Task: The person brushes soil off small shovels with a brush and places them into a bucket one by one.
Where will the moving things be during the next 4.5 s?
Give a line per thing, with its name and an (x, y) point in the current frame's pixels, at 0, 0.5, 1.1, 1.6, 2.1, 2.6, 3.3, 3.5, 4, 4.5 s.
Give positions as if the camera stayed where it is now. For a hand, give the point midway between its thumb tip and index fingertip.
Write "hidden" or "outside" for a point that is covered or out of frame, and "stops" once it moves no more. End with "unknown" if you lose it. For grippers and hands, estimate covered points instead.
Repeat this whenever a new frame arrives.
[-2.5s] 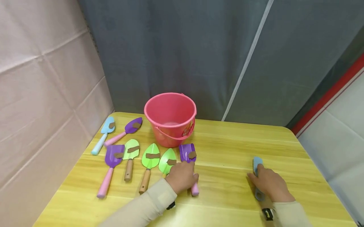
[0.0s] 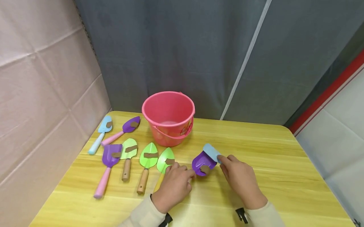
light blue brush: (217, 156) (216, 156) (216, 160) (215, 159) (215, 158) (214, 159) (208, 170) (211, 165) stops
right hand: (218, 166) (218, 166) (218, 167) (218, 166) (218, 166) (217, 167) (213, 173) stops

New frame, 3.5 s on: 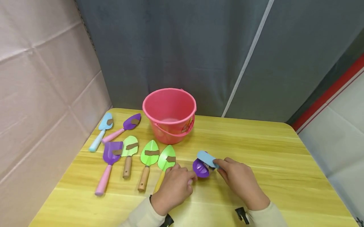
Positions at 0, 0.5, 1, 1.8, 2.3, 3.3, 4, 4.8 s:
light blue brush: (213, 163) (212, 164) (212, 165) (220, 156) (215, 157) (208, 166) (217, 159) (212, 162)

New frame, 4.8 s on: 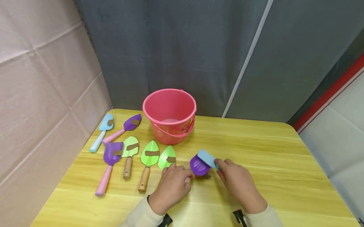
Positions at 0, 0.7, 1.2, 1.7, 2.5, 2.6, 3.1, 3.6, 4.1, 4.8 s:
light blue brush: (212, 163) (225, 152) (209, 163) (210, 162) (220, 154) (219, 153) (219, 154) (215, 157) (212, 157) (221, 152)
purple square shovel with pink handle: (195, 172) (193, 166) (198, 168) (198, 168) (197, 164) stops
right hand: (217, 168) (228, 159) (215, 166) (216, 166) (222, 161) (222, 160) (222, 160) (218, 162) (218, 161) (222, 160)

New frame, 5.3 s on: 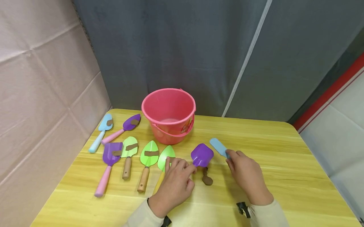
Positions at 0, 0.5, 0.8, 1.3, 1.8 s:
purple square shovel with pink handle: (196, 163) (195, 163) (195, 163) (196, 163) (192, 151)
left hand: (192, 179) (192, 179) (191, 179) (191, 179) (189, 170)
right hand: (224, 159) (222, 158) (222, 159) (221, 159) (232, 156)

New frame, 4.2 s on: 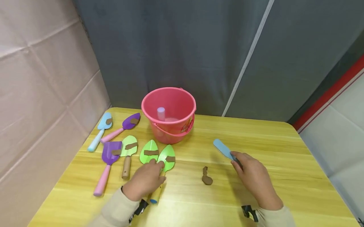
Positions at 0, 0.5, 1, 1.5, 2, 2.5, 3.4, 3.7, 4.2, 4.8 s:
light blue brush: (228, 153) (228, 154) (217, 157) (208, 162) (208, 163) (207, 164) (211, 167) (213, 159) (214, 158) (217, 158)
green leaf shovel with yellow handle: (164, 169) (167, 166) (186, 165) (191, 167) (192, 168) (192, 172) (194, 170) (193, 171) (194, 173) (192, 170)
left hand: (164, 173) (168, 183) (184, 182) (190, 182) (192, 185) (191, 188) (191, 186) stops
right hand: (232, 159) (232, 159) (221, 163) (213, 166) (214, 167) (213, 168) (217, 169) (218, 166) stops

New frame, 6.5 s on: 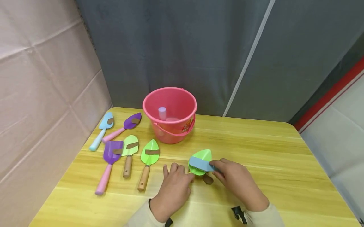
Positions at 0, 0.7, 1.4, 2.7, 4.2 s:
light blue brush: (207, 166) (228, 149) (210, 157) (218, 153) (207, 160)
green leaf shovel with yellow handle: (193, 172) (189, 162) (193, 165) stops
left hand: (189, 188) (190, 176) (190, 181) stops
right hand: (214, 168) (232, 155) (216, 161) (219, 159) (214, 164)

